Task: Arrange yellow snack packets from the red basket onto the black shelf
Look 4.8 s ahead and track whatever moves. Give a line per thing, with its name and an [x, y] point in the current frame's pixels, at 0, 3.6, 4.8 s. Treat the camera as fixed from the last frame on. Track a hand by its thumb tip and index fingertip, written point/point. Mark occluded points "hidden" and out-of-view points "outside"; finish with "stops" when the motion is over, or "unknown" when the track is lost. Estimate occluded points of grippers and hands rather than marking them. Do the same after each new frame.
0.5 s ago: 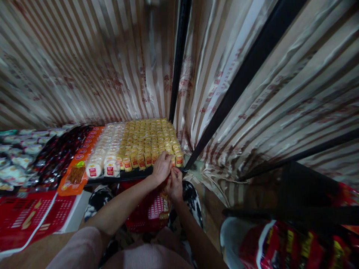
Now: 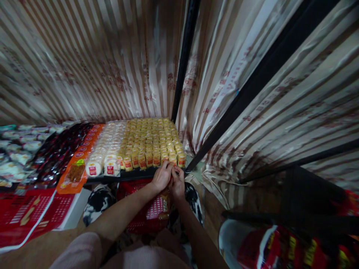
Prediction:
right hand: [171, 177]/[169, 167] [154, 198]/[153, 199] [156, 184]/[155, 179]

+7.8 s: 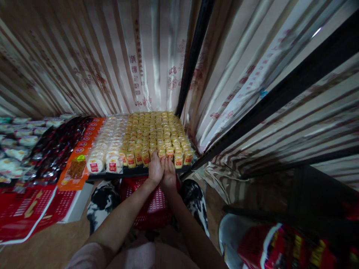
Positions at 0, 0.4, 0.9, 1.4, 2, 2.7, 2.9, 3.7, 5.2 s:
left hand: [163, 158]/[159, 152] [163, 157]/[159, 152] [163, 157]/[160, 152] [163, 159]/[159, 153] [164, 160]/[158, 151] [153, 171]/[155, 159] [154, 173]/[156, 160] [155, 170]/[156, 159] [146, 173]/[147, 162]

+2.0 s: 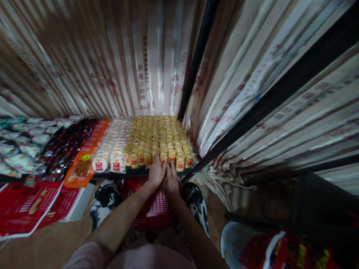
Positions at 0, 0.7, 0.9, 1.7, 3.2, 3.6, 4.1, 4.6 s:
left hand: [165, 161]/[160, 152] [155, 171]/[157, 160] [155, 173]/[157, 161] [157, 170]/[158, 160] [148, 173]/[149, 162] [150, 173]/[151, 161] [149, 169]/[151, 159] [150, 170]/[151, 159]

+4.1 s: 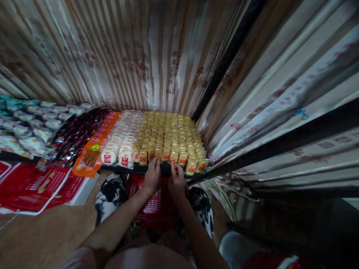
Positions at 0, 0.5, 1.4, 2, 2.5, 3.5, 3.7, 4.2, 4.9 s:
left hand: [158, 169]/[161, 159] [159, 170]/[162, 159] [156, 166]/[155, 155] [158, 165]/[153, 153] [158, 162]/[154, 151] [159, 161]/[154, 151] [159, 162]/[154, 152] [151, 170]/[151, 159] [147, 168]/[148, 156]

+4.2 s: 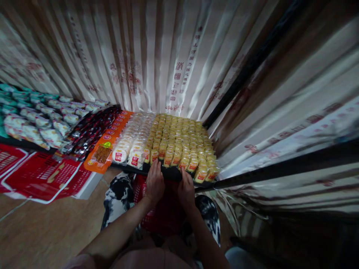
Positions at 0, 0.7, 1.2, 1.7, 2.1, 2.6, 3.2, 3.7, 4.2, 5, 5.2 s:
left hand: [160, 173]/[161, 162] [156, 170]/[158, 158] [155, 168]/[158, 156] [156, 168]/[159, 155] [156, 168]/[160, 156] [153, 170]/[153, 158] [154, 165]/[154, 154] [155, 167]/[159, 155] stops
right hand: [184, 181]/[182, 167] [183, 181]/[182, 167] [182, 181]/[183, 167] [182, 180]/[182, 167] [183, 180]/[183, 167] [183, 180]/[182, 167] [183, 180]/[183, 167] [182, 180]/[182, 167] [182, 180]/[182, 166] [184, 182]/[182, 169] [190, 184]/[189, 173]

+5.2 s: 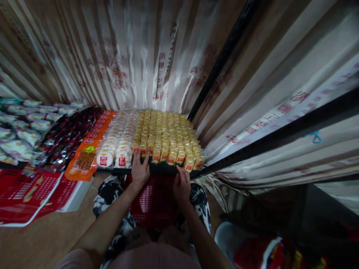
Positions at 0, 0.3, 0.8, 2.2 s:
yellow snack packet: [188, 164] [188, 165] [189, 165] [139, 154]
left hand: [146, 163]/[149, 153] [164, 175]/[168, 167] [188, 176]/[187, 167] [135, 164]/[135, 155]
right hand: [179, 176]/[177, 166] [189, 177]/[193, 167] [190, 176]/[194, 167] [140, 164]/[141, 154]

